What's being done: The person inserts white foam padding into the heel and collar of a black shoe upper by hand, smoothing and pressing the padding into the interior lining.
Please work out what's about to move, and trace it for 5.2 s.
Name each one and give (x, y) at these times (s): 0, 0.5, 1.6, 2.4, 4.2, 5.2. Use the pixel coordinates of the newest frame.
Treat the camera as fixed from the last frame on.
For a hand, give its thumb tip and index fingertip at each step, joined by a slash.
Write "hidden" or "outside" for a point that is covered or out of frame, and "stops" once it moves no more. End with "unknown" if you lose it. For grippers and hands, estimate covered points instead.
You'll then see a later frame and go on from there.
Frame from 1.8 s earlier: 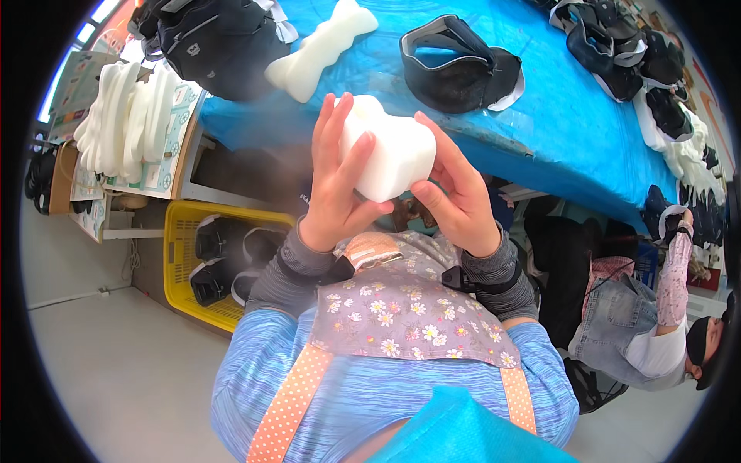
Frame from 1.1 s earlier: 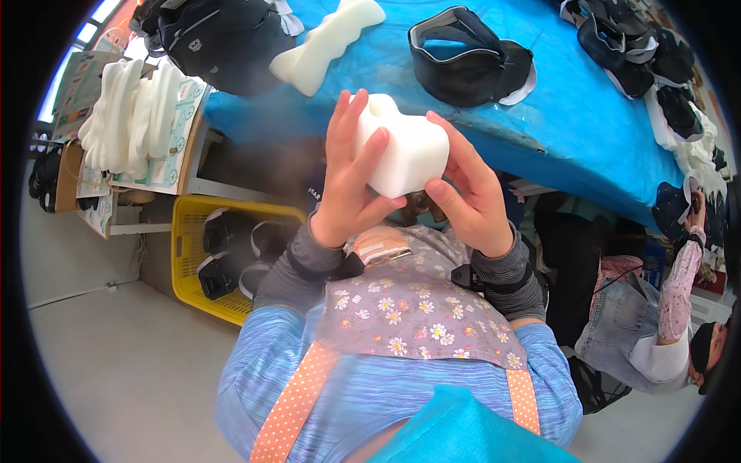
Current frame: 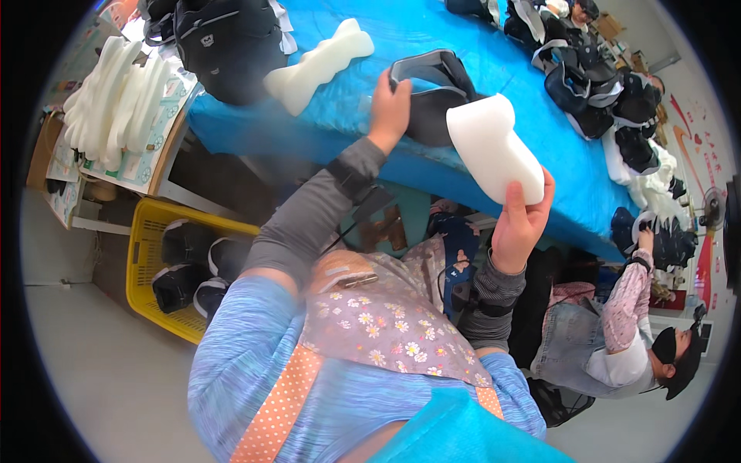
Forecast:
white foam padding: (494, 148) (354, 84) (427, 141) (420, 140) (411, 135) (424, 132)
black shoe upper: (435, 102) (411, 154) (430, 144) (425, 145) (457, 151) (459, 152)
left hand: (405, 80)/(395, 69) (386, 107)/(387, 92) (395, 140)/(402, 100) (395, 149)/(400, 102) (404, 112)/(415, 98) (429, 118)/(444, 106)
right hand: (515, 181)/(531, 161) (389, 103)/(409, 62) (447, 164)/(456, 141) (440, 162)/(450, 137) (420, 150)/(434, 142) (428, 154)/(444, 143)

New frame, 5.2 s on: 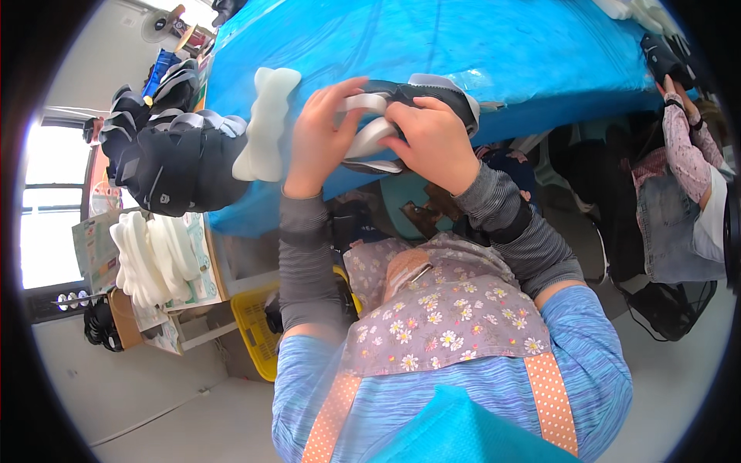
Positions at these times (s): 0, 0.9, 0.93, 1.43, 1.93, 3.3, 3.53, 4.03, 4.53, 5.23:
white foam padding: (366, 125) (367, 125) (367, 124) (367, 124) (351, 118) (350, 119) (352, 118) (352, 123) stops
black shoe upper: (417, 113) (418, 112) (418, 111) (408, 122) (401, 122) (399, 115) stops
left hand: (361, 108)/(363, 87) (374, 102)/(371, 86) (374, 102)/(372, 86) (375, 96)/(380, 67) (332, 152)/(338, 134) (367, 151)/(360, 132) (366, 149)/(365, 124) (384, 163)/(388, 148) (394, 169)/(392, 155) (396, 181)/(398, 160)
right hand: (388, 139)/(392, 119) (388, 140)/(385, 118) (389, 139)/(383, 116) (392, 139)/(391, 125) (388, 120)/(387, 113) (389, 135)/(385, 129) (390, 134)/(389, 128) (398, 144)/(395, 139) (397, 145)/(395, 137) (392, 131)/(398, 128)

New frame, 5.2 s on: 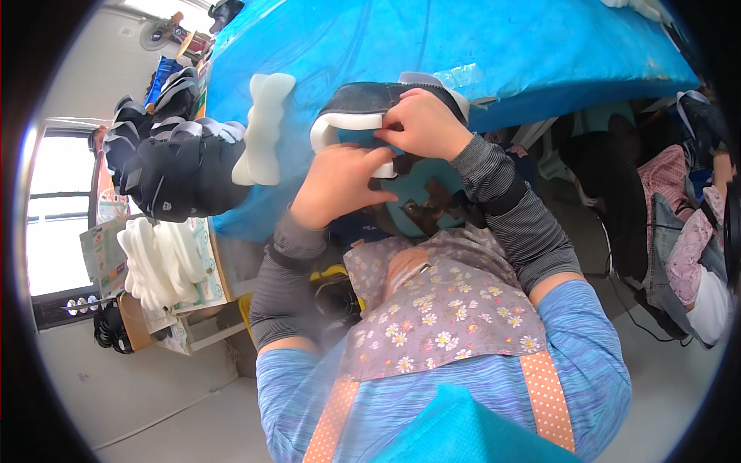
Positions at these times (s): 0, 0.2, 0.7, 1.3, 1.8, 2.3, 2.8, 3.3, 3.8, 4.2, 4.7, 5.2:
white foam padding: (345, 130) (337, 132) (303, 169) (215, 104) (313, 178) (414, 254) (386, 176) (479, 185) hidden hidden hidden hidden
black shoe upper: (391, 113) (380, 122) (360, 123) (292, 74) (368, 141) (413, 180) (386, 139) (442, 125) (447, 121) (370, 202) (419, 213) (435, 203)
left hand: (386, 183)/(387, 161) (376, 177)/(371, 162) (346, 198)/(337, 179) (374, 126)/(307, 106) (267, 166)/(284, 168) (279, 179)/(341, 175) (237, 192)/(267, 197) (342, 180)/(357, 171) (324, 182)/(335, 213) (332, 247)/(345, 257) (364, 257)/(362, 273) (403, 280)/(364, 281)
right hand: (381, 133)/(387, 129) (404, 106)/(395, 108) (404, 85)/(395, 79) (375, 121)/(388, 128) (485, 103)/(474, 92) (596, 169)/(581, 113) (577, 103)/(563, 73) (591, 98)/(562, 73) (583, 106)/(560, 88) (497, 176)/(495, 145) (461, 255)/(462, 224) (465, 227)/(443, 203)

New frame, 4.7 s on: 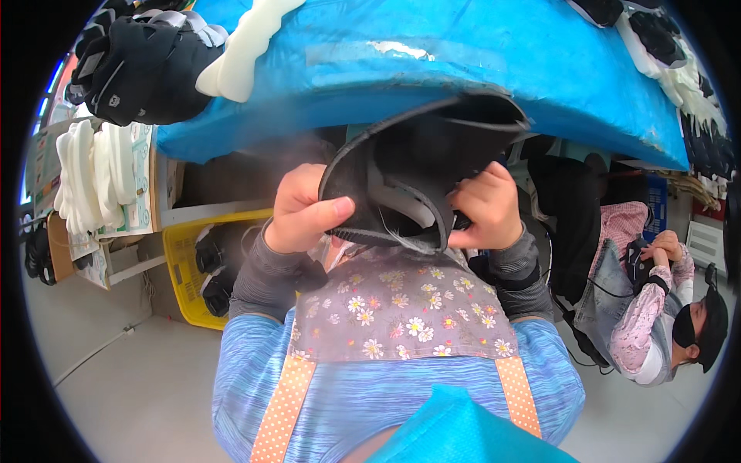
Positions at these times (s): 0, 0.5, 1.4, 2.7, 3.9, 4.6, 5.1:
black shoe upper: (415, 174) (438, 169) (383, 160) (382, 163) (389, 178) (386, 174) (389, 170)
left hand: (351, 206)/(338, 225) (386, 244)/(337, 235) (366, 200)/(363, 197) (387, 137)/(375, 138) (365, 152)/(381, 134) (387, 141)/(372, 140) (395, 134)/(368, 141)
right hand: (436, 231)/(446, 199) (452, 204)/(439, 172) (397, 195)/(387, 162) (387, 164)/(404, 175) (379, 154)/(393, 170) (379, 154)/(394, 170) (399, 144)/(409, 163)

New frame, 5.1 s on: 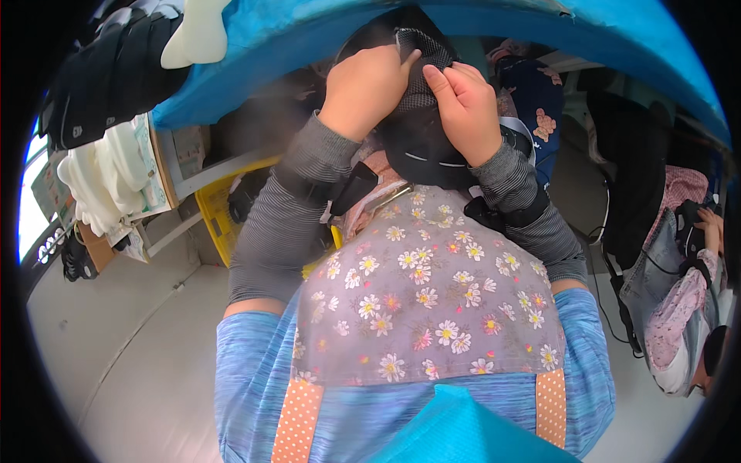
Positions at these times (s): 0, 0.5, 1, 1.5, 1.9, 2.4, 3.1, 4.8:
right hand: (424, 72)/(442, 94) (420, 66)/(438, 89) (410, 74)/(430, 93) (411, 71)/(432, 93) (417, 70)/(435, 94) (412, 75)/(435, 97) (406, 73)/(430, 93) (415, 68)/(440, 88)

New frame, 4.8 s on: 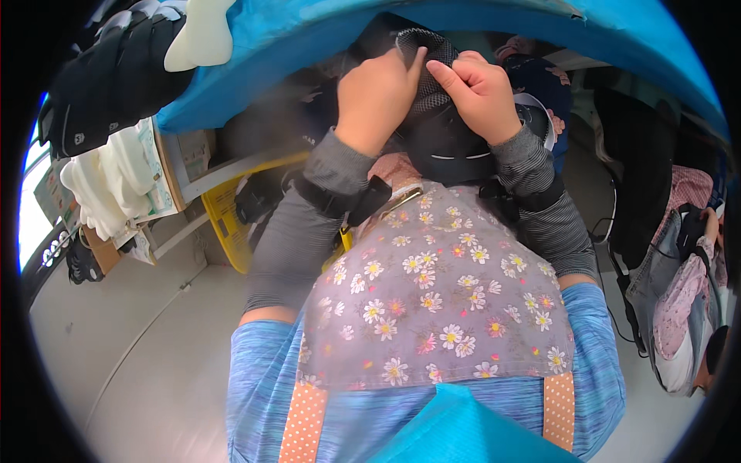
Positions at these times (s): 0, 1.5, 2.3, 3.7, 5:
black shoe upper: (434, 110) (419, 100) (414, 115) (437, 110) (436, 103)
left hand: (422, 58)/(395, 72) (333, 78)/(346, 78) (357, 118)/(358, 117) (424, 53)/(395, 67) (404, 48)/(381, 69)
right hand: (428, 72)/(452, 92) (465, 124)/(448, 99) (465, 144)/(444, 104) (479, 122)/(446, 104) (453, 133)/(429, 107)

